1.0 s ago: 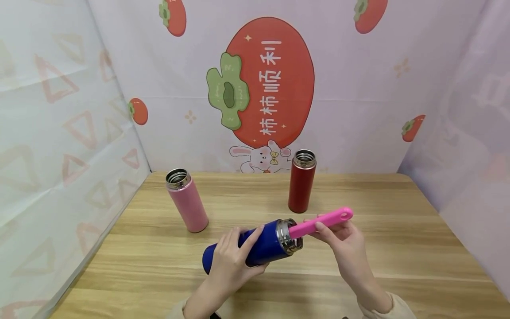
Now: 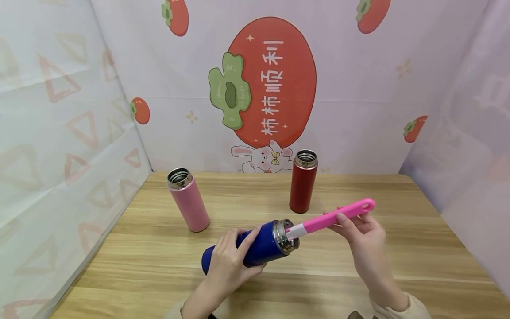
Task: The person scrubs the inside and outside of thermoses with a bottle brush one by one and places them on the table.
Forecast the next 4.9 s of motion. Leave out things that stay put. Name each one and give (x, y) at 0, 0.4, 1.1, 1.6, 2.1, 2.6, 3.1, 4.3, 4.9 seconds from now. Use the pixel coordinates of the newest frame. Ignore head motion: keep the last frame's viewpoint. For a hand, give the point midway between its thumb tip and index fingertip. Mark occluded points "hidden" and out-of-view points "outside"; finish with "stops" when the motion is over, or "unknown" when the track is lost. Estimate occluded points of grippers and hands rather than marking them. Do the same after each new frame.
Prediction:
blue thermos: (250, 246) (248, 246) (243, 246) (242, 249) (243, 248) (253, 248) (254, 248) (248, 253) (242, 254)
pink-handled sponge bottle brush: (305, 228) (321, 222) (341, 216) (338, 217) (328, 217) (294, 232) (292, 234) (322, 226) (334, 223)
right hand: (341, 213) (360, 206) (385, 199) (380, 200) (367, 202) (326, 218) (322, 223) (361, 210) (376, 206)

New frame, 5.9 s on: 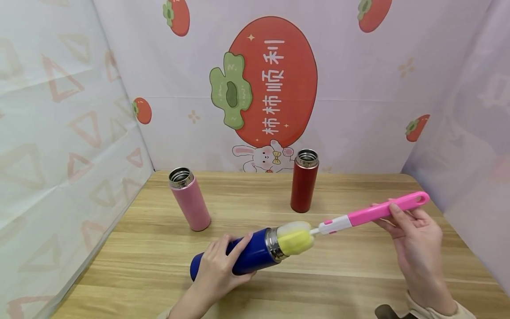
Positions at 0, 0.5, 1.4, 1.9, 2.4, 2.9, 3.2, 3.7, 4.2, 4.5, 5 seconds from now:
blue thermos: (239, 254) (237, 254) (237, 255) (241, 253) (241, 252) (239, 248) (236, 244) (235, 243) (237, 245) (239, 246) (243, 246)
pink-handled sponge bottle brush: (350, 220) (359, 217) (369, 205) (356, 201) (354, 201) (358, 211) (359, 218) (360, 222) (363, 217) (366, 212) (368, 208)
left hand: (253, 256) (251, 256) (250, 256) (254, 255) (255, 250) (252, 247) (249, 245) (245, 243) (246, 246) (248, 247) (248, 242)
right hand: (393, 204) (404, 201) (419, 193) (405, 191) (404, 192) (405, 197) (404, 201) (405, 202) (407, 199) (411, 196) (415, 195)

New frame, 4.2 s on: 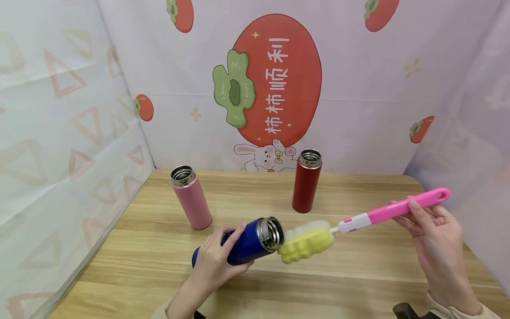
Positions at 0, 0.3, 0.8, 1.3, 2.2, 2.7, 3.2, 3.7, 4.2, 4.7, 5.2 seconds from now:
blue thermos: (239, 245) (241, 246) (245, 246) (247, 250) (256, 250) (255, 244) (254, 241) (253, 241) (254, 245) (253, 249) (253, 249)
pink-handled sponge bottle brush: (367, 219) (370, 214) (372, 210) (369, 211) (347, 190) (338, 203) (330, 225) (327, 224) (335, 197) (340, 187) (346, 184)
left hand: (248, 246) (250, 247) (250, 243) (242, 228) (249, 218) (244, 213) (240, 209) (240, 209) (242, 213) (246, 217) (249, 222)
right hand: (413, 202) (416, 199) (420, 198) (415, 197) (390, 178) (374, 187) (360, 203) (358, 201) (372, 183) (380, 176) (388, 175)

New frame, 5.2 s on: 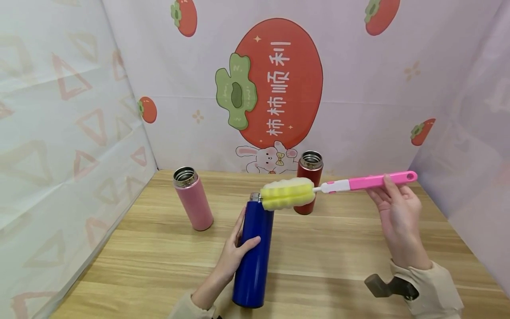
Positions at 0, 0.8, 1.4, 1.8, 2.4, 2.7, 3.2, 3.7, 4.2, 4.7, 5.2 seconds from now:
blue thermos: (254, 250) (254, 248) (252, 240) (251, 238) (254, 242) (256, 247) (257, 251) (257, 252) (257, 250) (257, 248) (256, 243)
pink-handled sponge bottle brush: (347, 185) (346, 185) (334, 203) (329, 222) (330, 216) (332, 206) (340, 185) (343, 178) (348, 179) (347, 178) (339, 185)
left hand: (251, 222) (249, 221) (241, 216) (240, 215) (243, 218) (247, 222) (249, 225) (251, 225) (253, 224) (251, 224) (245, 221)
right hand: (389, 177) (388, 178) (371, 188) (360, 200) (359, 194) (363, 184) (376, 169) (383, 166) (389, 166) (388, 166) (377, 169)

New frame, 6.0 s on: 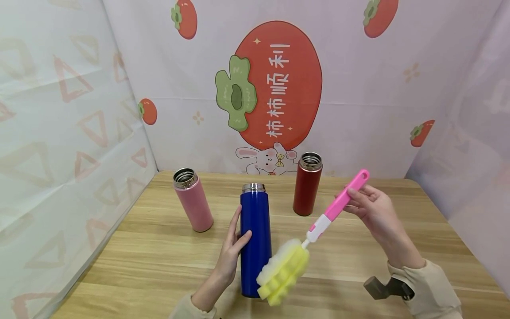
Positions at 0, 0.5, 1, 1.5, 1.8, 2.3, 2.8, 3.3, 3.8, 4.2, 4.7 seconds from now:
blue thermos: (256, 241) (257, 245) (258, 249) (258, 251) (258, 251) (258, 251) (255, 250) (253, 249) (256, 246) (256, 242) (257, 239)
pink-handled sponge bottle brush: (325, 221) (328, 207) (335, 185) (340, 176) (342, 174) (343, 173) (346, 173) (347, 172) (343, 177) (338, 189) (332, 209)
right hand: (350, 190) (356, 181) (369, 165) (378, 161) (381, 161) (382, 161) (386, 159) (387, 159) (383, 161) (371, 171) (360, 184)

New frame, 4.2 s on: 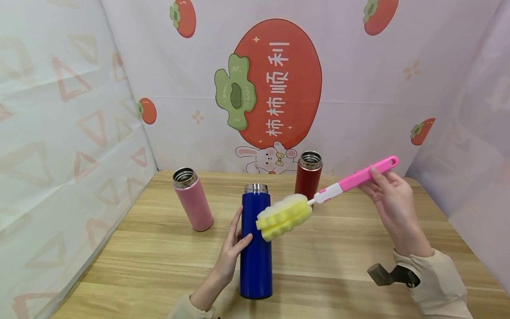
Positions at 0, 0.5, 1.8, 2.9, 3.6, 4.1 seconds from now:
blue thermos: (256, 242) (257, 238) (257, 244) (252, 238) (237, 222) (226, 210)
pink-handled sponge bottle brush: (338, 188) (332, 208) (340, 189) (352, 182) (350, 202) (345, 221)
left hand: (246, 221) (246, 219) (248, 223) (240, 220) (221, 208) (208, 202)
right hand: (372, 169) (360, 183) (373, 167) (395, 168) (390, 190) (383, 204)

